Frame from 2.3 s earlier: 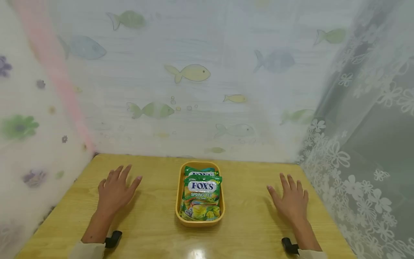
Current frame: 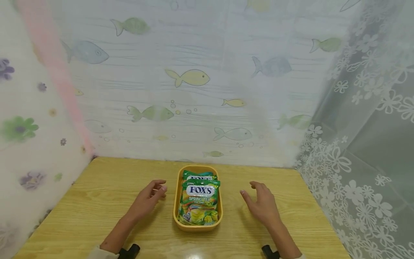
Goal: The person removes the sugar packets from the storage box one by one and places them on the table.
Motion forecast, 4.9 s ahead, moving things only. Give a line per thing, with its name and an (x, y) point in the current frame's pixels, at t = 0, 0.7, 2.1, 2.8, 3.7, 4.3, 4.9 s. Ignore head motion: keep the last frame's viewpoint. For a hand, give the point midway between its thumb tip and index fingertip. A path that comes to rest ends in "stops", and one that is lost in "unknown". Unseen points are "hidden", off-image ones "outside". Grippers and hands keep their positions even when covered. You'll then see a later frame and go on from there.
green Fox's candy packet: (199, 203) (199, 203) (197, 197) (195, 195) (203, 189) (211, 177) (221, 171)
left hand: (165, 184) (173, 189) (177, 185) stops
right hand: (244, 187) (227, 187) (208, 190) (204, 186) (209, 182) (219, 172) (230, 164)

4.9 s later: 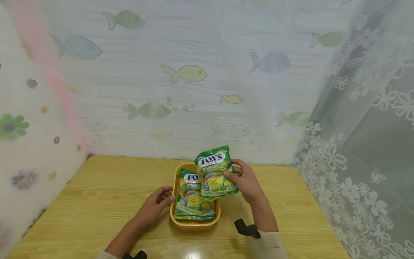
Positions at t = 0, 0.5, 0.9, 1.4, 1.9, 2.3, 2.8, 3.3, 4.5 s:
green Fox's candy packet: (216, 173) (223, 171) (230, 168) (235, 169) (233, 174) (234, 177) stops
right hand: (224, 166) (231, 164) (239, 164) (244, 165) (243, 171) (244, 172) (244, 174) (246, 173) (225, 170)

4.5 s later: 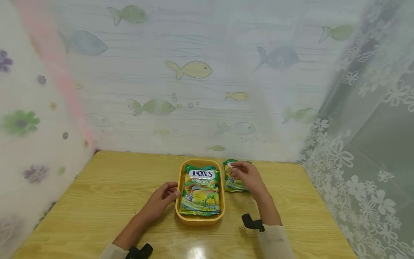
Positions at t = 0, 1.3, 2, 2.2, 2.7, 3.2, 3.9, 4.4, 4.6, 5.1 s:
green Fox's candy packet: (201, 190) (199, 192) (198, 193) (198, 193) (198, 193) (200, 187) (213, 182) (228, 181) (233, 179) (243, 175)
left hand: (177, 188) (177, 189) (177, 189) (177, 189) (177, 189) (176, 185) (176, 189) (179, 197) stops
right hand: (230, 167) (214, 173) (207, 182) (204, 184) (203, 184) (208, 175) (221, 170) (235, 170) (239, 169) (252, 165)

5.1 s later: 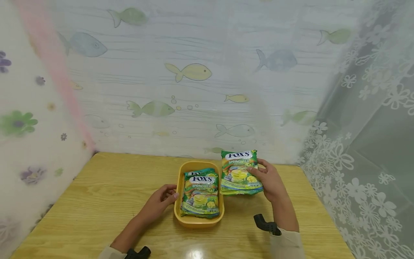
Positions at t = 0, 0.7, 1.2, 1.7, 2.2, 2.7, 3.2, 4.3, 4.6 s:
green Fox's candy packet: (241, 172) (249, 171) (257, 173) (262, 172) (267, 174) (271, 175) (272, 176) (271, 179) (271, 180)
right hand: (249, 162) (261, 160) (268, 163) (277, 165) (281, 168) (284, 174) (287, 173) (285, 179) unknown

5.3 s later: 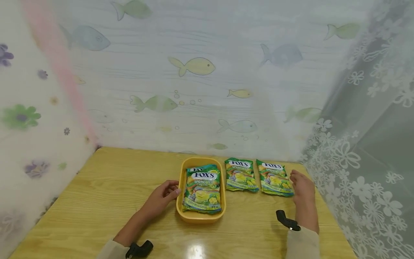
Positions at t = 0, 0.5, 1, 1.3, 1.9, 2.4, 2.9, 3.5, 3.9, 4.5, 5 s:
right hand: (291, 172) (284, 165) (270, 159) (261, 157) (243, 157) (228, 162) (214, 167) (207, 167) (204, 169) (203, 172) (204, 176)

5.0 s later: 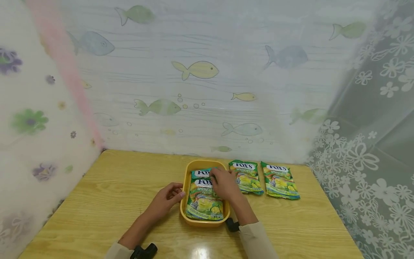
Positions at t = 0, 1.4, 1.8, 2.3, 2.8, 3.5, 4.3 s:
green Fox's candy packet: (205, 198) (203, 200) (203, 201) (203, 199) (205, 189) (218, 184) (223, 187)
right hand: (208, 178) (208, 181) (207, 181) (205, 180) (212, 172) (226, 168) (232, 169)

